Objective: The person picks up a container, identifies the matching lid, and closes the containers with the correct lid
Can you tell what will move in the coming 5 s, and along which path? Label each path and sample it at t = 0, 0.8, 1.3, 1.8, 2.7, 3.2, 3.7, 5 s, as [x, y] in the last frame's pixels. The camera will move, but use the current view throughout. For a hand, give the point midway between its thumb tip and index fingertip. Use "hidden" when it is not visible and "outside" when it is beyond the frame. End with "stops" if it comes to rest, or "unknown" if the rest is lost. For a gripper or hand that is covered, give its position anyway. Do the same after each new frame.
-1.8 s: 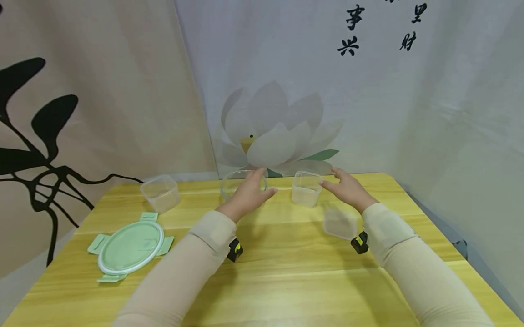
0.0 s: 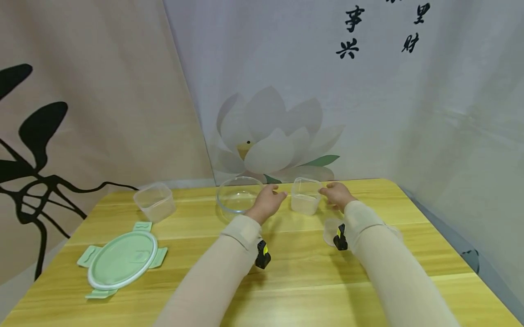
clear square plastic container: [306, 196] [307, 197] [307, 200] [303, 206] [296, 213] [288, 219] [282, 229] [260, 256]
left hand: [278, 188] [279, 192] [284, 195] [284, 198] [279, 207] [270, 215] [261, 226] [237, 252]
right hand: [319, 188] [317, 191] [316, 193] [313, 195] [307, 200] [299, 206] [292, 215] [271, 239]

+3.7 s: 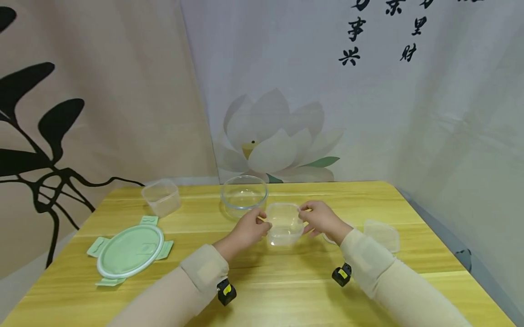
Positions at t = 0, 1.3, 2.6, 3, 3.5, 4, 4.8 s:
clear square plastic container: [284, 224] [264, 249] [265, 256] stops
left hand: [265, 221] [242, 245] [243, 251] stops
right hand: [294, 212] [274, 234] [275, 240] [275, 239] [275, 239] [285, 232] [307, 216]

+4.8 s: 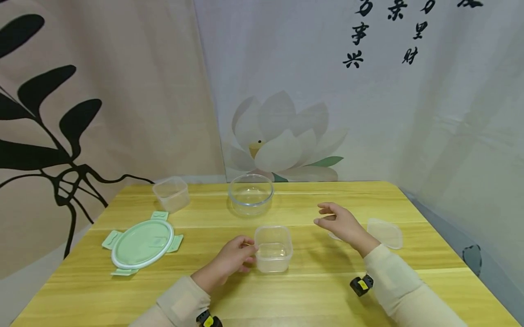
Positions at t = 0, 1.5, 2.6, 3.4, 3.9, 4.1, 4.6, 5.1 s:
right hand: [311, 212] [359, 210] [380, 220] [383, 228] stops

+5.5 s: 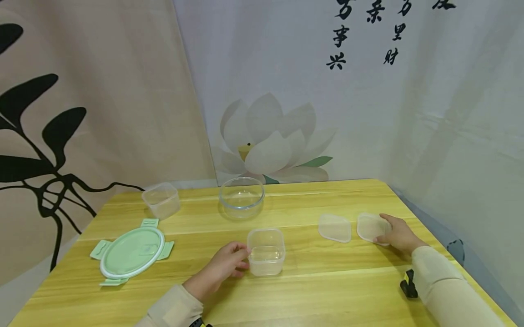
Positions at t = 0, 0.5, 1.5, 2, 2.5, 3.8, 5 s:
translucent square plastic lid: [374, 229] [371, 226] [371, 227] [372, 226] [373, 224] [357, 219] [325, 221]
right hand: [372, 227] [371, 225] [376, 224] [376, 225] [377, 223] [362, 217] [327, 215]

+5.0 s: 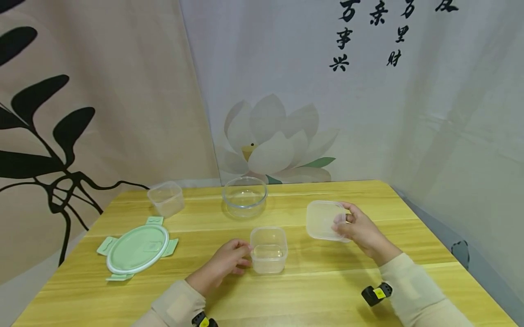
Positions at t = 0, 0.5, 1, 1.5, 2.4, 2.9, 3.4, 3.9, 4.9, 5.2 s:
translucent square plastic lid: [327, 221] [314, 221] [299, 221] [286, 219] [278, 215] [275, 216] [272, 216] [269, 215] [265, 213] [263, 212]
left hand: [246, 247] [241, 242] [238, 228] [239, 214] [254, 203] [256, 208] [257, 209] [254, 213] [246, 211] [246, 211]
right hand: [329, 215] [317, 214] [301, 214] [289, 210] [281, 206] [278, 207] [275, 207] [274, 206] [275, 214] [277, 212]

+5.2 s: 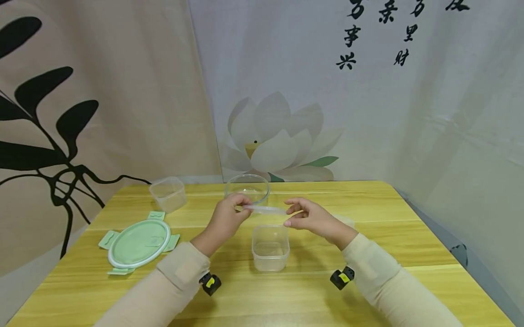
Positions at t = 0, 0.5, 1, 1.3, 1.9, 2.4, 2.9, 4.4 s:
translucent square plastic lid: [266, 210] [267, 212] [272, 214] [273, 214] [275, 218] [276, 219] [275, 219] [271, 233]
left hand: [248, 209] [249, 212] [255, 213] [256, 214] [259, 215] stops
right hand: [280, 211] [280, 203] [277, 205] [274, 207] [276, 209] [278, 209] [279, 207] [269, 215]

